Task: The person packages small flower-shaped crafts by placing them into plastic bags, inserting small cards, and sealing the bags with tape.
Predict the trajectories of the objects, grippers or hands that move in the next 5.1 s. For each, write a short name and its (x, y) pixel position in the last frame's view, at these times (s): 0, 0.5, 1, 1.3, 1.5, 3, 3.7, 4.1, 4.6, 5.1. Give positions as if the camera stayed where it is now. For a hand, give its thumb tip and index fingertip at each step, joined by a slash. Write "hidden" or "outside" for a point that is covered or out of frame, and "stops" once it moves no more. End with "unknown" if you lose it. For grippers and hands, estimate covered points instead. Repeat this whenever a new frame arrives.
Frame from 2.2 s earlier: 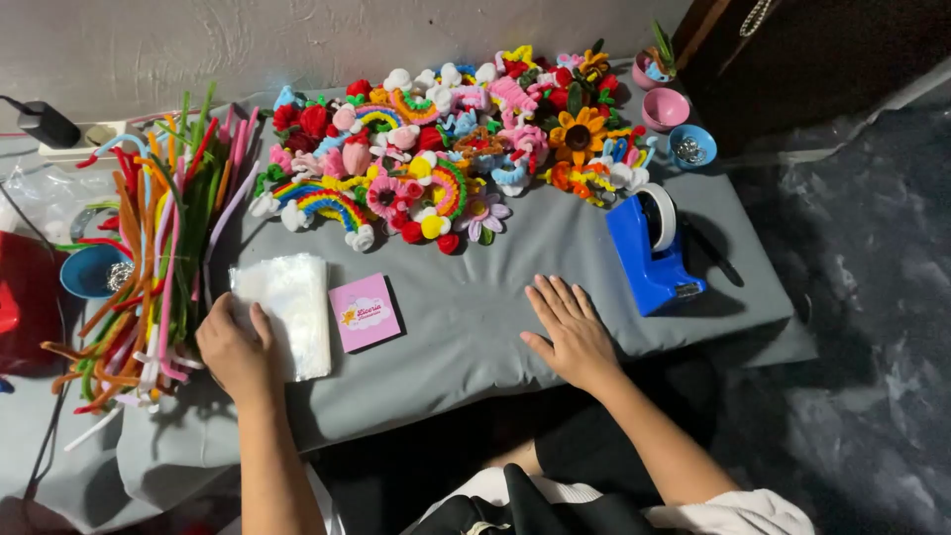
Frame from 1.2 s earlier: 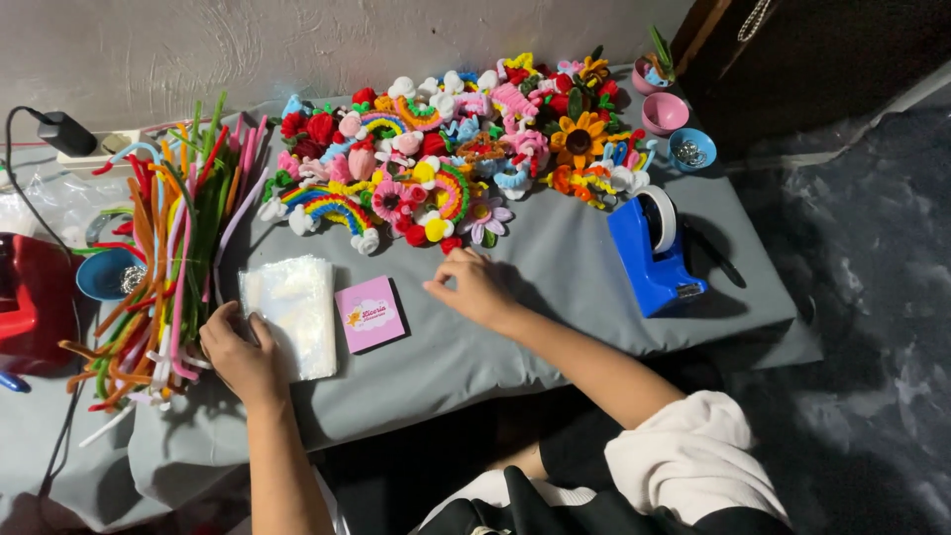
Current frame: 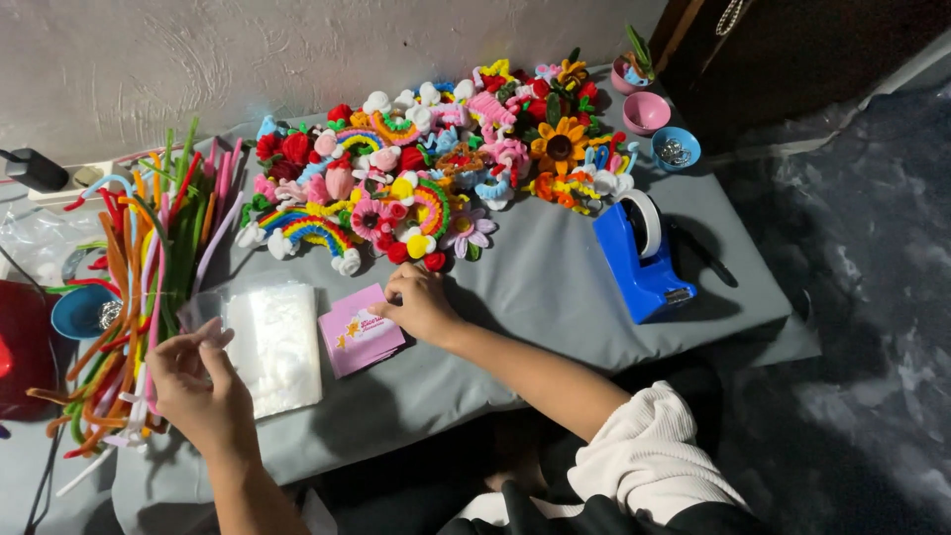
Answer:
pink printed card: (358, 325) (454, 196) (471, 174) (465, 182) (457, 204) (444, 280) (438, 301) (436, 305) (450, 314) (449, 319)
clear plastic bag: (230, 320) (398, 248) (443, 285) (438, 292) (435, 291) (442, 300) (441, 298) (438, 300) (448, 310) (448, 313)
green-edged pipe cleaner rainbow: (432, 208) (432, 208) (432, 208) (432, 208) (432, 208) (432, 208) (432, 208) (432, 208) (435, 204) (464, 196)
left hand: (204, 347)/(199, 344) (374, 250)/(376, 252) (427, 255)/(431, 262) (426, 257)/(430, 263) (420, 254)/(424, 261) (431, 267)/(433, 275) (427, 264)/(434, 265) (422, 264)/(430, 267) (442, 280)/(443, 280) (425, 259)/(416, 248)
right hand: (371, 312)/(390, 303) (469, 184)/(480, 162) (504, 180)/(508, 167) (498, 184)/(501, 172) (487, 196)/(487, 182) (452, 253)/(447, 243) (448, 224)/(448, 238) (449, 218)/(458, 219) (445, 213)/(452, 211) (487, 184)/(486, 178)

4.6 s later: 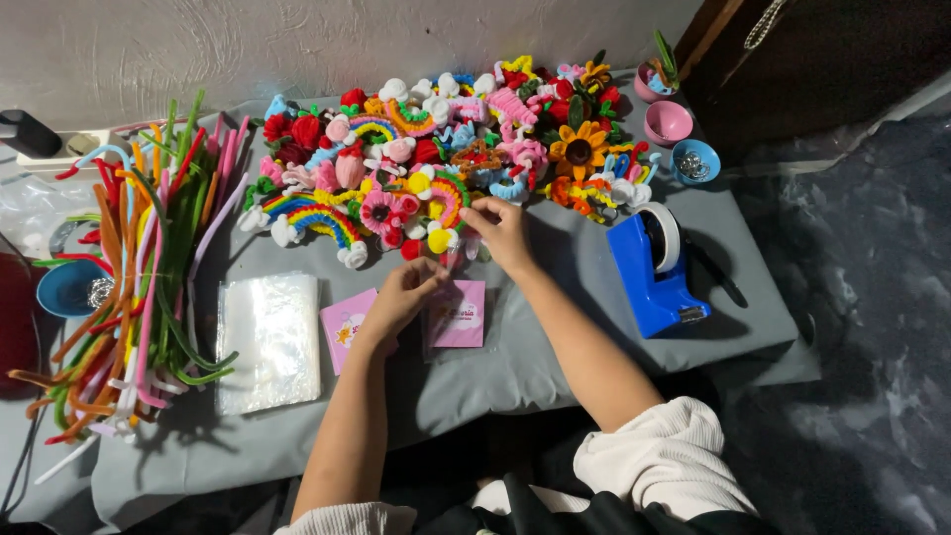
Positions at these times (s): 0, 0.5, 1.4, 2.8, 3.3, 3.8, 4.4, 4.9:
green-edged pipe cleaner rainbow: (450, 199) (481, 194) (445, 210) (448, 219) (450, 218) (449, 218) (451, 213) (445, 210)
lilac pipe cleaner flower: (474, 244) (474, 244) (498, 217) (509, 193) stops
left hand: (452, 278)/(453, 278) (436, 255)/(427, 243) (418, 219)/(419, 210) (444, 225)/(438, 220) (437, 229)/(434, 220) (441, 228)/(438, 226) (437, 224)/(437, 218) (425, 223)/(425, 217)
right hand: (457, 209)/(464, 207) (503, 182)/(502, 176) (483, 237)/(486, 203) (467, 225)/(468, 208) (471, 222)/(472, 208) (469, 226)/(469, 210) (477, 215)/(478, 196) (734, 243)/(732, 232)

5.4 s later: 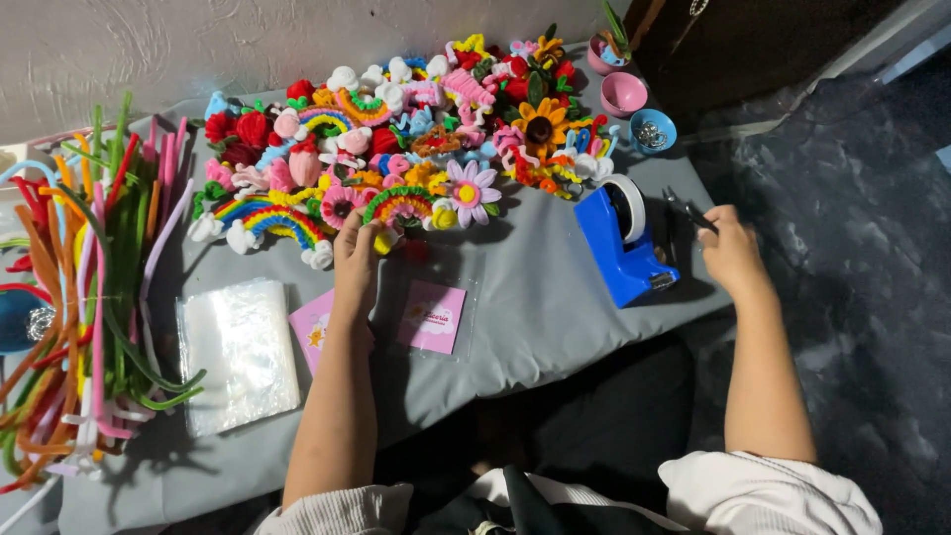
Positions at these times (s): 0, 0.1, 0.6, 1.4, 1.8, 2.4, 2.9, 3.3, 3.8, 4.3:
black cutting pliers: (689, 214) (710, 213) (594, 247) (441, 203) (439, 203) (435, 210) (428, 216) (424, 220) (424, 223) (430, 214)
right hand: (706, 234)/(709, 221) (734, 225)/(740, 210) (644, 267)/(556, 231) (439, 216)/(436, 175) (440, 219)/(434, 182) (437, 222)/(429, 190) (437, 222)/(425, 189) (438, 227)/(419, 193) (432, 229)/(419, 199) (437, 229)/(427, 194)

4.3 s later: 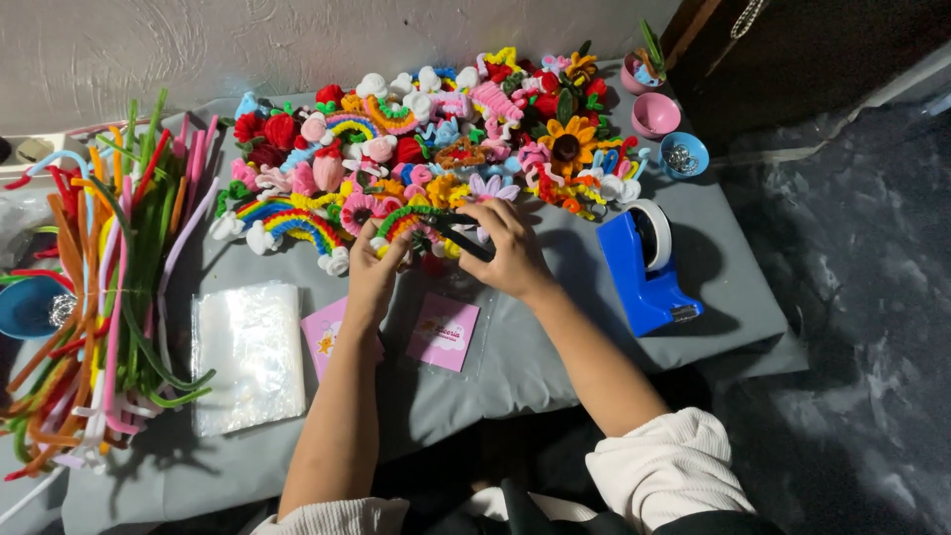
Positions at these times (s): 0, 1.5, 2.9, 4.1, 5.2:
green-edged pipe cleaner rainbow: (410, 218) (429, 208) (437, 242) (429, 245) (430, 228)
black cutting pliers: (456, 233) (486, 217) (536, 256) (511, 236) (500, 212)
left hand: (411, 229)/(400, 228) (438, 247)/(411, 208) (444, 253)/(433, 227) (430, 283)/(421, 261) (421, 239)/(423, 224)
right hand: (461, 247)/(453, 211) (459, 234)/(479, 203) (531, 289)/(513, 259) (501, 261)/(494, 247) (481, 221)/(481, 203)

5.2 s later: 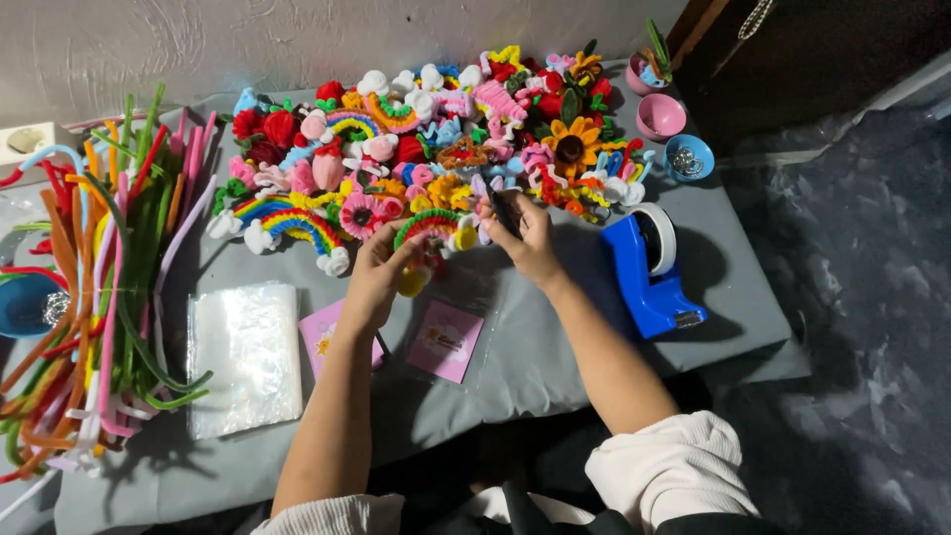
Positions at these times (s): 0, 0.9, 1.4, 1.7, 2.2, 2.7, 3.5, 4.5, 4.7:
black cutting pliers: (501, 211) (478, 225) (495, 208) (489, 215) (561, 249) (707, 255) (716, 275) stops
left hand: (420, 238)/(422, 222) (406, 234)/(417, 255) (421, 258)/(426, 245) (419, 246)/(420, 243) (407, 235)/(409, 237) (396, 232)/(395, 234) (396, 231)/(392, 235) (402, 233)/(416, 230) (411, 244)/(414, 236)
right hand: (481, 220)/(481, 201) (459, 248)/(466, 217) (471, 230)/(479, 206) (467, 236)/(477, 210) (541, 259)/(561, 228) (696, 266)/(721, 244) (774, 232)/(775, 216) (460, 227)/(469, 234) (468, 215)/(470, 229)

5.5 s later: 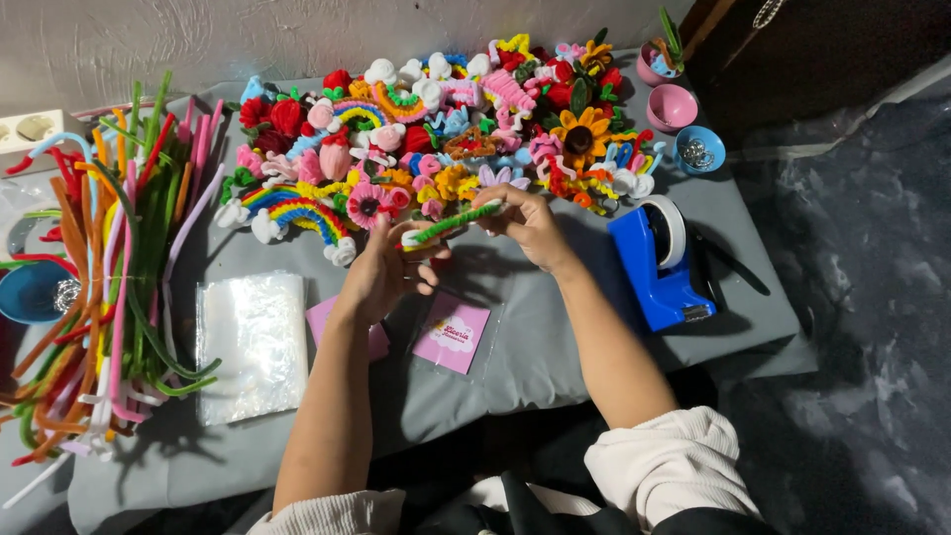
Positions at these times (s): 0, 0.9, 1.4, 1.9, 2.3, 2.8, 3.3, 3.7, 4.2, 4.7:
pink printed card: (452, 331) (452, 334) (471, 349) (461, 291) (454, 295) (467, 303) (464, 298) (459, 294) (451, 289) (449, 290)
clear plastic bag: (456, 321) (457, 331) (476, 348) (467, 285) (467, 277) (472, 290) (471, 288) (468, 283) (462, 285) (461, 287)
green-edged pipe cleaner rainbow: (452, 224) (520, 227) (553, 281) (561, 287) (561, 287) (561, 287) (561, 287) (561, 287) (563, 270) (562, 281)
left hand: (379, 211)/(435, 227) (438, 300)/(422, 291) (452, 327)/(434, 314) (443, 260)/(446, 262) (443, 269)/(457, 272) (460, 276)/(469, 280) (461, 272)/(466, 277) (459, 271)/(461, 276) (451, 267)/(455, 272) (446, 266)/(449, 269)
right hand: (479, 219)/(474, 202) (516, 218)/(509, 200) (531, 270)/(533, 243) (489, 228)/(490, 218) (508, 214)/(491, 233) (485, 278)/(479, 272) (476, 272)/(477, 266) (471, 267)/(475, 264) (565, 320)/(548, 238) (554, 327)/(547, 239)

